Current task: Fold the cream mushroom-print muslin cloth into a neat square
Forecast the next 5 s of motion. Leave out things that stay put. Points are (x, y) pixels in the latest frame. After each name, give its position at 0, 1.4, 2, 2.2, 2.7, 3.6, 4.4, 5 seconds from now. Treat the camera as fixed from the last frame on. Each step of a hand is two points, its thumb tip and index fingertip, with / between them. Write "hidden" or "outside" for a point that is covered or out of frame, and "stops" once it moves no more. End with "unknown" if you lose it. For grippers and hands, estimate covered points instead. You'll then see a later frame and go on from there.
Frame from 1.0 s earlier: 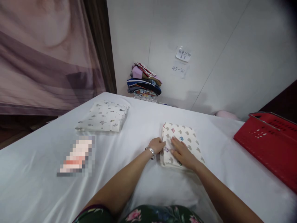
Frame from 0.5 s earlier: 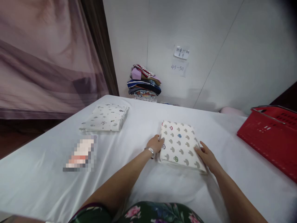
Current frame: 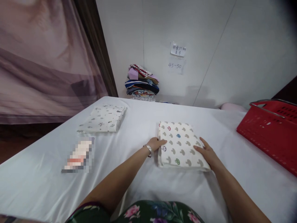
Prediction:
left hand: (166, 142)/(161, 144) (163, 143)/(161, 137) (163, 143)/(162, 139) (161, 143)/(161, 139) (162, 142)/(162, 141) (164, 141)/(164, 146) (163, 144)/(162, 147) (163, 144)/(161, 143)
right hand: (194, 145)/(200, 138) (166, 142)/(168, 132) (169, 139)/(169, 134) (167, 139)/(169, 135) (166, 141)/(166, 138) (167, 142)/(165, 144) (162, 133)/(162, 127) (196, 149)/(198, 142)

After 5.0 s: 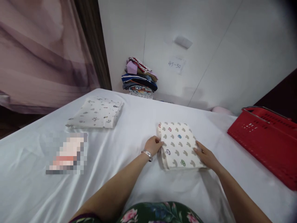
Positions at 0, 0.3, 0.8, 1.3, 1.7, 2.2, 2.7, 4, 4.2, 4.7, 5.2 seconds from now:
cream mushroom-print muslin cloth: (180, 145) (180, 145) (181, 146) (182, 145) (179, 142) (162, 133) (162, 134) stops
left hand: (162, 143)/(160, 142) (163, 141)/(158, 137) (167, 138)/(162, 141) (170, 138)/(166, 139) (164, 133)/(160, 131) (145, 127)/(145, 131) (148, 141)/(145, 141) (150, 145)/(145, 151) (146, 144)/(146, 148) (147, 143)/(144, 146) (144, 146)/(143, 149)
right hand: (195, 149)/(195, 142) (196, 146)/(198, 141) (196, 146)/(194, 141) (197, 147)/(194, 142) (194, 145)/(194, 138) (177, 137)/(179, 131) (152, 152)/(150, 142) (151, 154)/(150, 144) (156, 147)/(154, 142) (157, 146)/(156, 142) (159, 144)/(158, 140)

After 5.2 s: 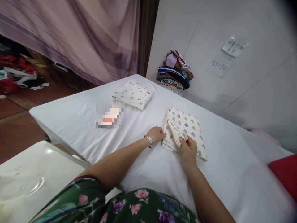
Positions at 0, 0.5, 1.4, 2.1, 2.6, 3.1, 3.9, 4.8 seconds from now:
right hand: (182, 139)/(181, 135) (180, 139)/(180, 136) (176, 138)/(180, 129) (175, 139)/(180, 130) (175, 140)/(178, 130) (175, 139)/(179, 130) (174, 141)/(175, 131) (177, 138)/(178, 132)

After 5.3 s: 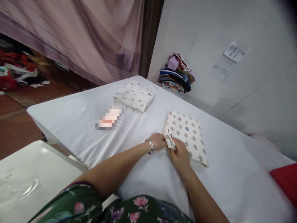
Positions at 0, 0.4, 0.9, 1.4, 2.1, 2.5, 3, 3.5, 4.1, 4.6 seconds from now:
cream mushroom-print muslin cloth: (186, 136) (184, 136) (185, 136) (185, 135) (185, 136) (186, 135) (186, 136) (182, 134) (183, 135) (198, 150)
left hand: (165, 144)/(164, 146) (163, 144)/(163, 146) (168, 126)/(168, 128) (170, 123)/(167, 125) (171, 115)/(169, 117) (183, 119)/(181, 111) (183, 126)/(180, 119) (183, 126)/(180, 119) (172, 135)/(167, 124) (192, 185)/(192, 168)
right hand: (172, 147)/(172, 138) (169, 149)/(168, 139) (172, 150)/(167, 141) (170, 149)/(170, 138) (170, 150)/(168, 140) (169, 152)/(165, 141) (167, 155)/(165, 141) (197, 145)/(199, 139) (198, 145)/(203, 140) (217, 147)/(220, 139)

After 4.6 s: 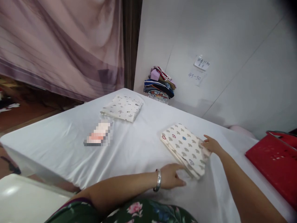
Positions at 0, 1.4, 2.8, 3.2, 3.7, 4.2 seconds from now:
left hand: (183, 180)/(182, 165) (163, 139)/(164, 134) (172, 147)/(173, 143) stops
right hand: (201, 142)/(203, 135) (174, 153)/(174, 143) (177, 143)/(176, 137) (175, 133)/(176, 127) (175, 135)/(177, 129) (198, 156)/(198, 149)

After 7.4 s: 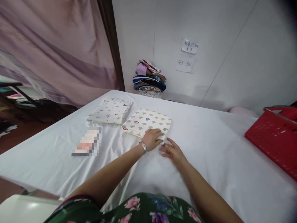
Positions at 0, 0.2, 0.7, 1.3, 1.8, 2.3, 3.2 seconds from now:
left hand: (162, 141)/(164, 135) (161, 137)/(163, 135) (159, 145)/(163, 137) (158, 134)/(156, 136) (157, 131)/(156, 133) (156, 128)/(157, 128) (150, 115)/(148, 111)
right hand: (165, 145)/(167, 139) (165, 146)/(167, 139) (166, 146)/(167, 139) (166, 145)/(166, 139) (170, 126)/(170, 124) (169, 122)/(168, 119) (172, 121)/(171, 121)

